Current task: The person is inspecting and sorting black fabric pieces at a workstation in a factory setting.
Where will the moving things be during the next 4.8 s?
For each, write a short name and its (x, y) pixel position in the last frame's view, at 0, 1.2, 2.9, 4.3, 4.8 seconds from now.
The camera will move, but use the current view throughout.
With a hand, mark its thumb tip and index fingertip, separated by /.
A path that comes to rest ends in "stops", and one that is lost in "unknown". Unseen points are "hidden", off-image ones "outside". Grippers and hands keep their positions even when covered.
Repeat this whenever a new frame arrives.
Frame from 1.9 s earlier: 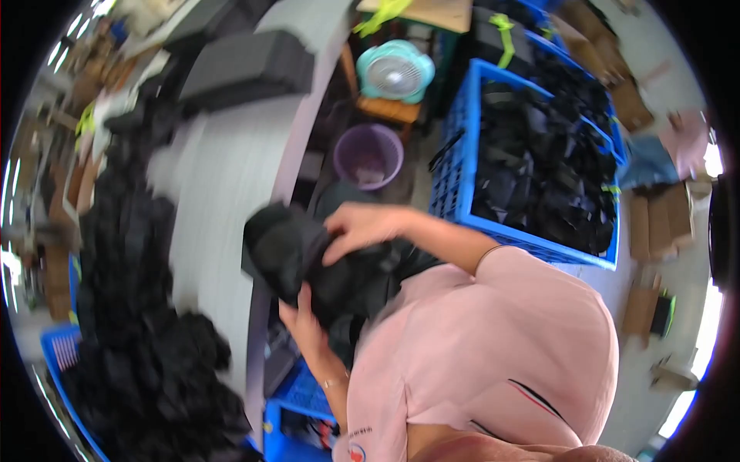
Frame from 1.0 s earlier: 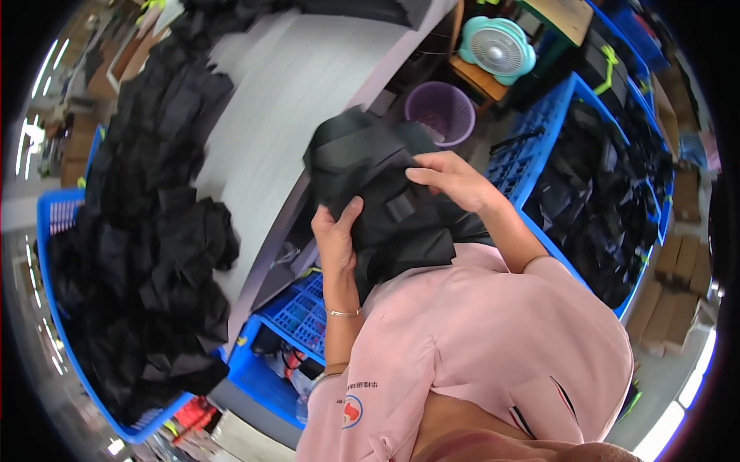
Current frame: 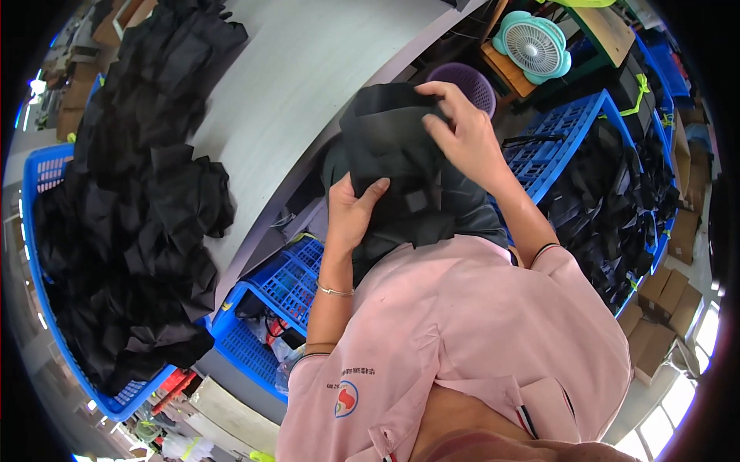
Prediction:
black fabric pouch with strap: (395, 167) (382, 195) hidden hidden hidden
left hand: (384, 180)/(382, 168) (356, 176)/(354, 158) (375, 184)/(376, 171) (251, 112)/(246, 115) (309, 115)/(311, 108)
right hand: (429, 119)/(428, 88) (410, 179)/(410, 163) (652, 267)/(649, 261) (438, 128)/(441, 112) (367, 153)/(358, 136)

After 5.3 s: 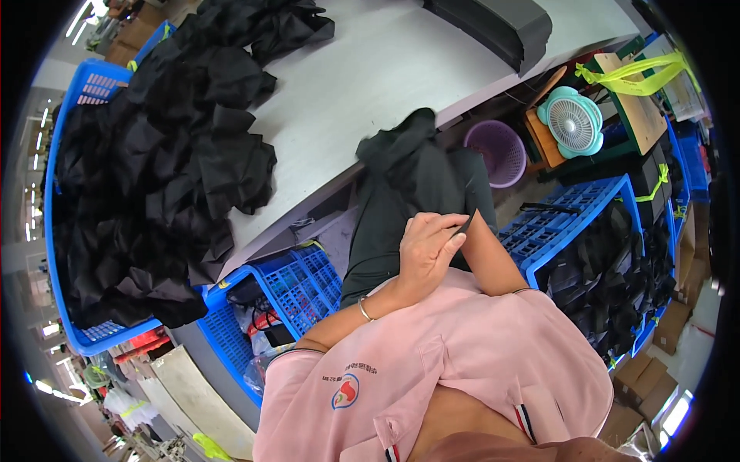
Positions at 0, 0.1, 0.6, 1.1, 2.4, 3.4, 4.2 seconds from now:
black fabric pouch with strap: (419, 173) (427, 176) (451, 207) (474, 148) (392, 235) (375, 235) (365, 224)
left hand: (462, 237)/(461, 228) (467, 245)/(466, 235) (393, 146)/(392, 146) (478, 224)/(467, 194) (356, 141)/(372, 155) (408, 143)/(408, 130) (393, 184)/(383, 149)
right hand: (398, 174)/(396, 145) (402, 167)/(403, 134) (430, 207)/(424, 168) (445, 148)/(451, 138) (428, 195)/(411, 195) (402, 226)/(394, 224) (412, 200)/(404, 197)

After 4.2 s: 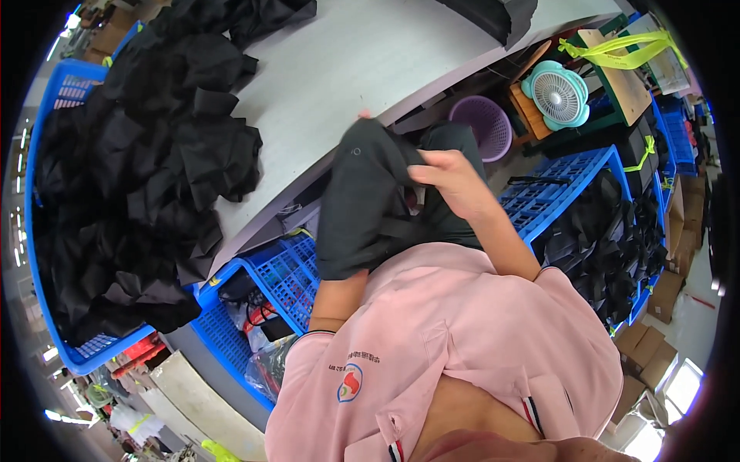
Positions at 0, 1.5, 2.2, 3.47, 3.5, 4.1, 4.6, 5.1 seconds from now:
black fabric pouch with strap: (364, 199) (358, 84) (366, 83) (353, 62) (351, 63) (343, 73) (345, 64) (345, 64)
left hand: (391, 156)/(379, 119) (360, 148)/(360, 135) (329, 107)/(353, 94) (358, 114)/(344, 102) (359, 113)/(346, 104) (351, 113)/(337, 107) (317, 106)/(295, 98) (359, 138)/(359, 129)
right hand: (411, 171)/(402, 169) (408, 49)/(403, 43) (399, 106)/(398, 97) (400, 91)/(396, 85) (396, 96)/(393, 87) (415, 98)/(416, 89) (465, 9)/outside (494, 20)/(486, 3)

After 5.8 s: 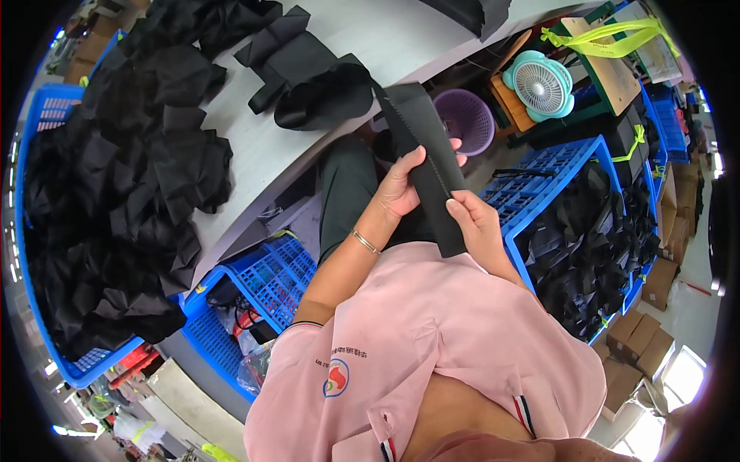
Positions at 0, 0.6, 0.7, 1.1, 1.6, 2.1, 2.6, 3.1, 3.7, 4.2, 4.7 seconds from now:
black fabric pouch with strap: (306, 72) (306, 72) (306, 72) (292, 60) (313, 94) (382, 87) (375, 94) (379, 92) (344, 85) (340, 69) (327, 100)
flat dark gray insert panel: (425, 162) (381, 143) (367, 139) (346, 124) hidden hidden hidden hidden hidden hidden hidden
left hand: (416, 146)/(444, 135) (330, 144)/(321, 131) (310, 128)/(302, 118) (303, 114)/(307, 88) (341, 153)/(354, 131) (379, 184)/(339, 139) (378, 171)/(376, 121) (387, 175)/(369, 128) (345, 160)/(350, 148) (359, 159)/(365, 153) (325, 171)/(312, 161)
right hand: (449, 202)/(446, 199) (421, 181)/(418, 153) (412, 175)/(408, 147) (389, 168)/(383, 131) (386, 170)/(377, 157) (400, 98)/(387, 94) (411, 112)/(389, 106) (405, 108)/(382, 103) (359, 147)/(354, 122) (340, 146)/(336, 132) (335, 164)/(333, 154)

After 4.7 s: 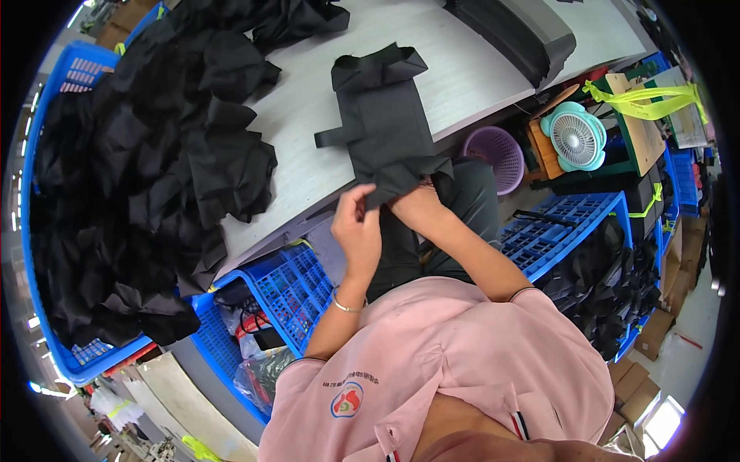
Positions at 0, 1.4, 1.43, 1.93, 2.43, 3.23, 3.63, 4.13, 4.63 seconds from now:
black fabric pouch with strap: (385, 125) (458, 242) (459, 245) (558, 252) hidden hidden hidden hidden hidden
black fabric pouch with strap: hidden hidden hidden hidden hidden (258, 154) (332, 126) (346, 123) (405, 129)
left hand: (373, 198)/(362, 185) (435, 234)/(441, 212) (437, 235)/(441, 213) (466, 294)/(470, 269) (439, 248)/(438, 234) (247, 134)/(239, 133) (283, 132)/(285, 125) (357, 178)/(343, 126) (426, 199)/(443, 189)
right hand: (381, 190)/(380, 180) (491, 230)/(489, 225) (492, 232)/(493, 224) (581, 263)/(586, 259) (633, 260)/(638, 262) (439, 224)/(433, 212) (399, 206)/(399, 174) (418, 223)/(412, 211) (395, 185)/(391, 176)

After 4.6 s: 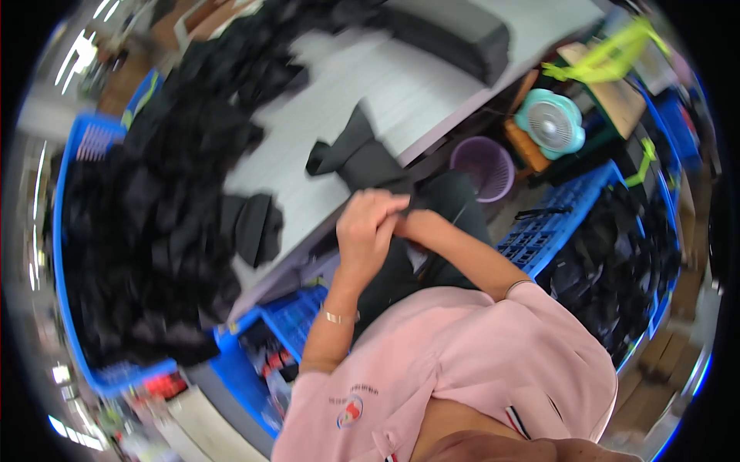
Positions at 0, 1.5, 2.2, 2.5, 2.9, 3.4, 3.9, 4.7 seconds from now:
black fabric pouch with strap: (364, 162) (367, 225) (396, 267) (417, 296) (425, 283) (358, 259) (378, 253) (366, 245)
left hand: (390, 215)/(401, 202) (306, 156)/(312, 153) (362, 212)/(365, 215) (391, 245)/(409, 238) (386, 257)/(405, 241) (339, 208)/(331, 186) (380, 222)/(374, 199) (364, 227)/(363, 212)
right hand: (373, 212)/(369, 206) (424, 275)/(428, 274) (424, 233)/(408, 237) (417, 202)/(421, 222) (391, 234)/(392, 240) (393, 247)/(399, 208) (401, 213)/(402, 203) (410, 221)/(407, 191)

